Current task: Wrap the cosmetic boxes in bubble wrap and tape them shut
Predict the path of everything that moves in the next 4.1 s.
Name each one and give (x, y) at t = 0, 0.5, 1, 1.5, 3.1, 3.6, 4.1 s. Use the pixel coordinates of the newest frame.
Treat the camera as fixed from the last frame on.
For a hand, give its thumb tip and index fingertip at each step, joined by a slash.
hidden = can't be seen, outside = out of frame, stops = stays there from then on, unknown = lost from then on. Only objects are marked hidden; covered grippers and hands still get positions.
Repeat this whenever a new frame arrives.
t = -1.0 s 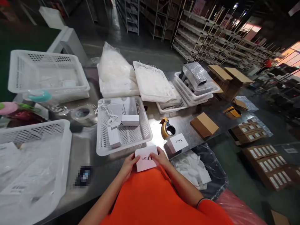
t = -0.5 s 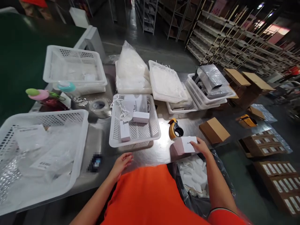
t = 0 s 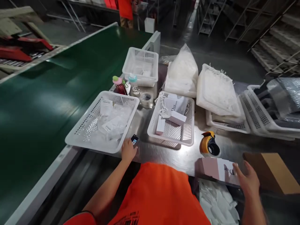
white box base with black lining: (177, 119) (177, 119) (181, 117) (169, 148) hidden (182, 161) (166, 157)
white Dior box lid: (179, 116) (179, 116) (183, 114) (174, 146) (155, 160) (153, 140) (153, 132)
left hand: (135, 145)/(131, 138) (136, 144)/(135, 136) (146, 147)/(146, 144) (170, 144)/(165, 129) (147, 155)/(152, 142) (146, 136)/(147, 134) (149, 132)/(146, 131)
right hand: (234, 163)/(239, 160) (189, 132)/(189, 126) (186, 118)/(186, 115) (178, 146)/(174, 137) unknown

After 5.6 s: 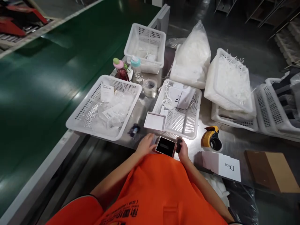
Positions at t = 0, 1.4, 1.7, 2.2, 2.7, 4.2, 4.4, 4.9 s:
dark lipstick with white label: (135, 131) (168, 149) (167, 149) (169, 146) (166, 147) stops
black foam insert piece: (179, 145) (185, 155) (183, 153) (180, 150) (174, 148) (173, 147) (173, 147) (175, 145)
left hand: (153, 144)/(154, 134) (164, 148)/(163, 145) (163, 148)/(162, 145) (157, 151)/(160, 136) (158, 152)/(163, 138) stops
right hand: (178, 140)/(177, 138) (175, 152)/(177, 153) (173, 151)/(176, 146) (173, 147)/(175, 148) (169, 148)/(170, 147) (168, 149)/(169, 146) (168, 149)/(169, 146) (169, 147)/(172, 148)

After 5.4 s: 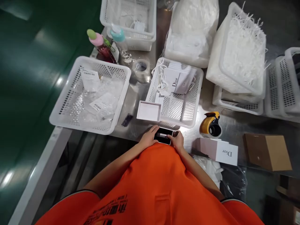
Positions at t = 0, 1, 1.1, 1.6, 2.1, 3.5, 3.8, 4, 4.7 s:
white box base with black lining: (164, 136) (161, 135) (161, 134) (161, 135) (160, 144) (163, 137) stops
white Dior box lid: (149, 111) (149, 111) (149, 111) (150, 110) (159, 134) (163, 134) stops
left hand: (157, 140)/(160, 126) (140, 124)/(137, 119) (139, 121)/(134, 115) (140, 110)/(137, 109) (149, 131)/(150, 127) (156, 132)/(157, 136) unknown
right hand: (168, 134)/(173, 134) (164, 133)/(162, 132) (164, 132)/(162, 132) (166, 132)/(163, 132) (165, 138)/(161, 135) (160, 141)/(163, 128) (161, 144)/(162, 129) (161, 142)/(163, 128) (161, 141)/(160, 129)

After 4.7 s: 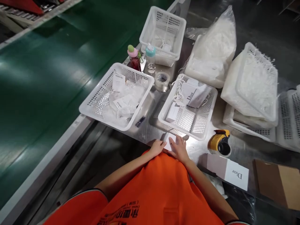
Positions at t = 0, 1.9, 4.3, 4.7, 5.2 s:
white box base with black lining: (170, 144) (174, 147) (189, 154) (225, 173) (254, 188)
white Dior box lid: (171, 142) (176, 144) (191, 148) (228, 170) (259, 189)
right hand: (168, 149)/(169, 138) (173, 152)/(177, 137) unknown

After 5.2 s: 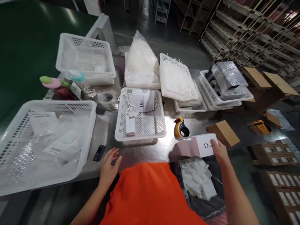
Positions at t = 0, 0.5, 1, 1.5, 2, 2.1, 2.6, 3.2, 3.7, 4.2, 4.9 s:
white box base with black lining: (130, 126) (130, 126) (131, 121) (132, 143) (136, 157) (134, 160) (134, 155) (135, 152) (131, 154) (133, 153) (126, 151)
white Dior box lid: (133, 126) (133, 126) (133, 120) (136, 140) (142, 151) (142, 152) (156, 152) (154, 150) (158, 148) stops
dark lipstick with white label: (99, 153) (99, 153) (99, 153) (99, 153) (99, 153) (99, 153) (99, 153) (99, 153) (99, 153) (99, 153) (119, 150)
black foam insert piece: hidden hidden hidden hidden hidden hidden hidden (137, 152) (139, 150) (142, 147) (147, 149)
left hand: (120, 155)/(120, 150) (111, 146)/(110, 142) (116, 148)/(115, 143) (133, 142)/(121, 129) (143, 164)/(131, 136) (143, 169)/(130, 137) unknown
right hand: (210, 135)/(208, 141) (203, 131)/(204, 128) (127, 126)/(137, 119) (137, 152)/(139, 138) (141, 162)/(145, 134) (143, 167)/(147, 136) (157, 162)/(153, 144) (149, 151)/(147, 147) (136, 151)/(135, 150) (140, 150)/(139, 148) (147, 149)/(143, 147)

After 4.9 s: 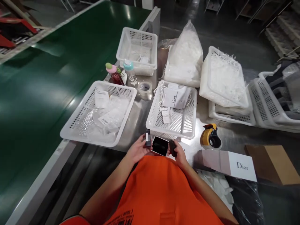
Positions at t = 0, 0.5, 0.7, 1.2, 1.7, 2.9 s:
dark lipstick with white label: (148, 139) (161, 146) (161, 144) (159, 145) (158, 145) (161, 146)
black foam insert piece: (172, 148) (172, 147) (169, 149) (166, 145) hidden (168, 145)
left hand: (148, 140)/(147, 135) (159, 149)/(158, 140) (161, 150)/(160, 141) (150, 147)/(152, 136) (150, 147)/(154, 137) (155, 147)/(158, 142)
right hand: (172, 148)/(169, 145) (164, 146)/(167, 149) (160, 150)/(163, 145) (164, 150)/(162, 145) (161, 149)/(159, 145) (167, 147)/(166, 147)

